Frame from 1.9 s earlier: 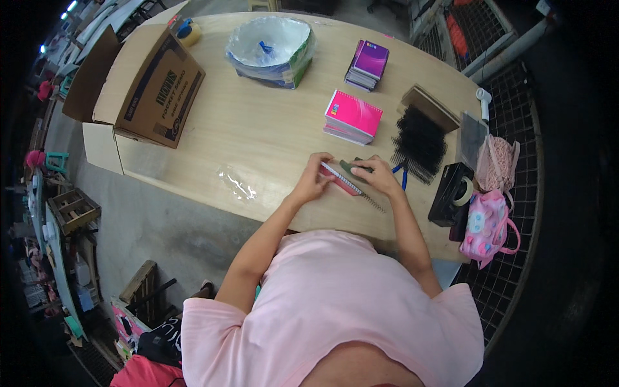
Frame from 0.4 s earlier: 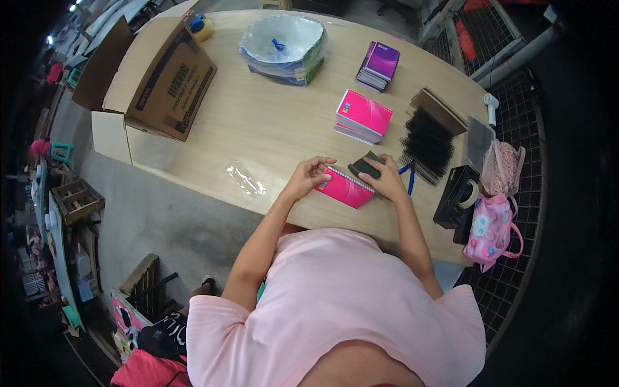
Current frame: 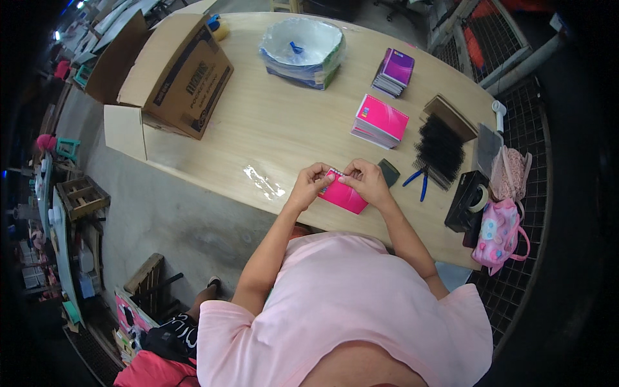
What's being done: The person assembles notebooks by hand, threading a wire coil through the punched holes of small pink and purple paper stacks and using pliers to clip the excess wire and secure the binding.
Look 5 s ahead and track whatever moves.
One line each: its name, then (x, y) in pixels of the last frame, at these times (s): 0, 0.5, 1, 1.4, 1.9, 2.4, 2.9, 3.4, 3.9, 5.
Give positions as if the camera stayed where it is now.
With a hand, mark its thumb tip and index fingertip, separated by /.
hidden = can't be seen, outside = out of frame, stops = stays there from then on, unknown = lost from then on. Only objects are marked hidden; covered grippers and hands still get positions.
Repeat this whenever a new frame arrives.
small pink notebook: (343, 193) (287, 200) (289, 194) (318, 195) (324, 196) (311, 198) (298, 201) (313, 169) (296, 204) (296, 205)
blue-handled pliers: (420, 179) (420, 179) (420, 179) (420, 180) (427, 189) (336, 156) (311, 153) (346, 166) (336, 155) (308, 163)
plastic-lined bin: (302, 51) (296, 50) (280, 112) (279, 123) stops
black wire coil: (348, 178) (293, 185) (300, 182) (332, 189) (337, 187) (325, 189) (312, 191) (335, 162) (301, 187) (303, 196)
left hand: (332, 177)/(335, 173) (272, 189)/(275, 186) (266, 170)/(273, 167) (309, 173)/(311, 174) (312, 170)/(314, 168) (301, 171)/(303, 171) (287, 170)/(289, 172) (330, 209)/(330, 200) (289, 175)/(277, 161) (287, 175)/(285, 157)
right hand: (341, 180)/(348, 175) (305, 88)/(306, 68) (322, 161)/(326, 147) (410, 182)/(431, 184) (421, 196)/(426, 194) (337, 169)/(337, 143) (315, 166)/(304, 144) (327, 178)/(327, 163) (316, 167)/(321, 143) (318, 168)/(313, 152)

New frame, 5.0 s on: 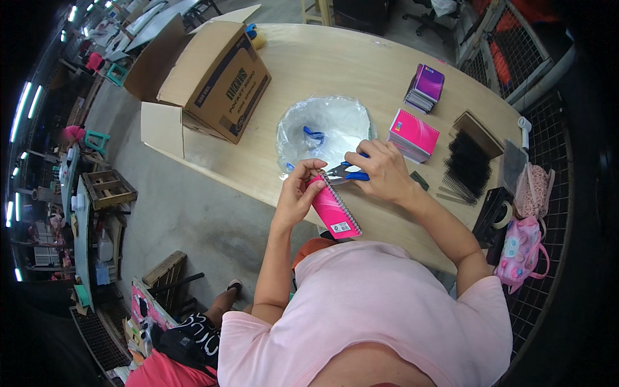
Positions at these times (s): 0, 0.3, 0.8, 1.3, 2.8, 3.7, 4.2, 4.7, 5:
small pink notebook: (333, 209) (333, 210) (336, 206) (337, 207) (322, 170) (301, 163) stops
small pink notebook: (415, 131) (415, 131) (415, 131) (415, 131) (415, 131) (415, 131) (413, 132) (394, 193) (382, 197)
blue-handled pliers: (346, 171) (345, 171) (353, 167) (352, 166) (424, 192) (449, 209) (456, 221) stops
black wire coil: (340, 201) (340, 202) (345, 199) (346, 198) (332, 178) (290, 157) stops
left hand: (325, 182)/(324, 165) (325, 182)/(323, 165) (327, 180)/(323, 163) (328, 177)/(324, 161) (344, 198)/(340, 181) (390, 136)/(377, 120) (394, 120)/(384, 117) (373, 187)/(381, 171) (376, 199)/(379, 188)
right hand: (354, 177)/(350, 161) (354, 175)/(351, 162) (359, 168)/(351, 152) (358, 171)/(351, 155) (409, 196)/(409, 194) (433, 216)/(448, 207) (416, 215)/(429, 198) (398, 201)/(401, 193) (389, 207)/(390, 201)

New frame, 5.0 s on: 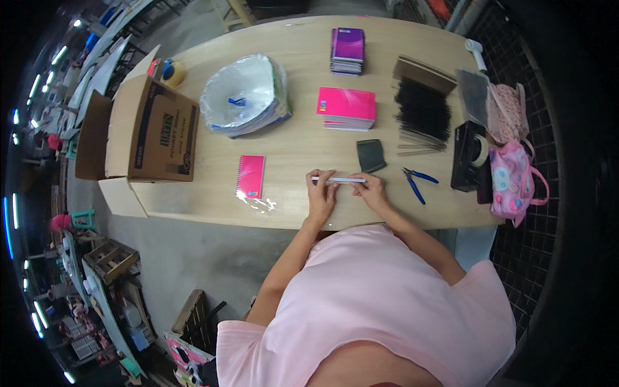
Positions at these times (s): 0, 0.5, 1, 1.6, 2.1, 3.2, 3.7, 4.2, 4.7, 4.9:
dark green pad: (370, 156) (370, 156) (370, 156) (370, 156) (370, 156) (370, 156) (366, 181) (361, 172) (356, 171) (354, 172)
black wire coil: hidden (402, 159) (383, 176) (382, 195) (380, 178) (375, 182) (376, 191) (377, 190) (371, 185) (368, 185)
right hand: (352, 185)/(351, 179) (399, 160)/(398, 155) (374, 179)/(373, 172) (369, 172)/(364, 173) (374, 183)/(369, 176) (364, 184)/(364, 176) (371, 179)/(367, 169) (368, 178)/(358, 173) (360, 176)/(351, 170) (358, 175)/(350, 170)

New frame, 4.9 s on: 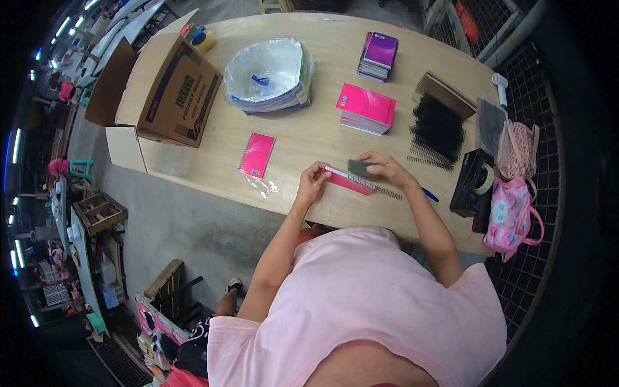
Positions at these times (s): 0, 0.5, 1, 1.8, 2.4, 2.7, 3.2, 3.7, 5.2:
small pink notebook: (348, 181) (353, 184) (352, 193) (331, 193) (314, 203) (309, 198) (308, 169) (300, 199) (296, 198)
dark green pad: (364, 169) (363, 168) (354, 169) (349, 165) stops
blue-handled pliers: (427, 193) (427, 193) (427, 193) (398, 175) (294, 176) (303, 175) (321, 164) (310, 176) (299, 175)
black wire coil: (372, 187) (367, 185) (361, 187) (341, 179) (324, 190) (318, 186) (319, 158) (309, 191) (305, 187)
left hand: (331, 172)/(332, 168) (336, 170)/(336, 165) (337, 174)/(329, 158) (316, 173)/(304, 148) (302, 179)/(286, 155) (302, 178)/(284, 155) (319, 194)/(315, 178) (291, 169)/(289, 156) (293, 173)/(287, 154)
right hand: (365, 175)/(359, 169) (365, 171)/(357, 168) (359, 166)/(352, 160) (396, 180)/(403, 165) (329, 168)/(315, 158) (331, 175)/(320, 159) (325, 167)/(333, 157) (318, 184)/(326, 163) (319, 184)/(314, 164)

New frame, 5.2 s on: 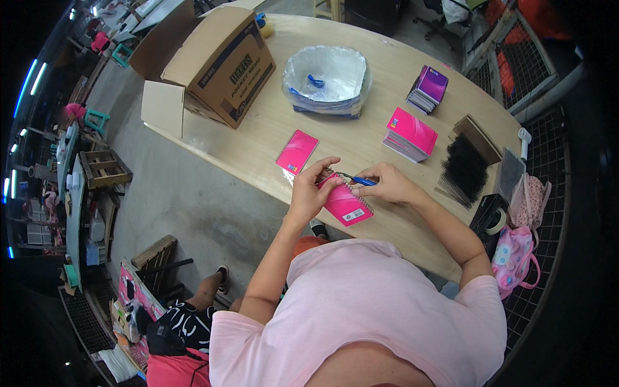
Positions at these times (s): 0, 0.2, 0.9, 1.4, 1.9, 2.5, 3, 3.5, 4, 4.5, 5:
small pink notebook: (344, 201) (341, 169) (350, 170) (300, 152) stops
small pink notebook: (412, 131) (412, 131) (412, 131) (412, 131) (412, 131) (416, 132) (401, 149) (371, 183) stops
dark green pad: (395, 182) (395, 182) (395, 182) (395, 182) (395, 182) (401, 180) (421, 205) stops
blue-handled pliers: (360, 180) (391, 159) (385, 164) (356, 161) (425, 208) (458, 220) stops
black wire coil: (354, 193) (353, 157) (364, 186) (309, 161) stops
black wire coil: hidden hidden hidden hidden hidden hidden (451, 198) (442, 200) (418, 191) stops
black wire coil: hidden hidden hidden hidden hidden hidden hidden (455, 205) (442, 214) stops
left hand: (338, 178)/(336, 158) (335, 134)/(334, 119) (338, 199)/(348, 194) (293, 156)/(287, 145) (316, 165)/(305, 146) (401, 112)/(389, 95) (372, 143)/(390, 125) (365, 184)/(364, 175) (367, 181)/(363, 172) stops
right hand: (360, 193)/(358, 174) (379, 178)/(384, 159) (366, 171)/(371, 167) (348, 173)/(356, 165) (411, 216)/(422, 209) (380, 198)/(387, 174) (438, 199)/(442, 191) (430, 196)/(430, 189) (401, 189)/(400, 184) stops

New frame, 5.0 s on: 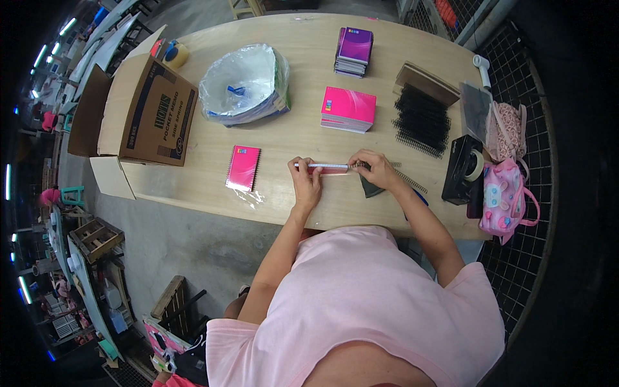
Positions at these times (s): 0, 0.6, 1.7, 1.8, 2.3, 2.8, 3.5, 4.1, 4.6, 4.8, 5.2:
small pink notebook: (322, 167) (322, 168) (323, 170) (323, 170) (322, 170) (324, 174) (315, 183) (319, 183) stops
dark green pad: (372, 184) (372, 184) (372, 184) (372, 184) (372, 184) (372, 184) (341, 188) (344, 185) (344, 182) (338, 185) (342, 191)
black wire coil: (374, 164) (374, 165) (371, 167) (369, 168) (369, 169) (368, 177) (357, 199) (361, 189) (356, 191) (353, 199) (356, 203)
left hand: (319, 167)/(310, 160) (322, 168)/(311, 161) (330, 170)/(314, 163) (330, 170)/(314, 163) (330, 170)/(315, 163) (328, 177)/(314, 168) (320, 188)/(309, 177) stops
right hand: (359, 170)/(352, 163) (356, 168)/(352, 161) (349, 168)/(349, 163) (348, 169)/(348, 164) (343, 172)/(345, 166) (353, 168)/(348, 153) (350, 181)/(350, 179) (351, 172)/(350, 179) (345, 175)/(344, 176) (343, 177)/(344, 174) (345, 184)/(344, 181)

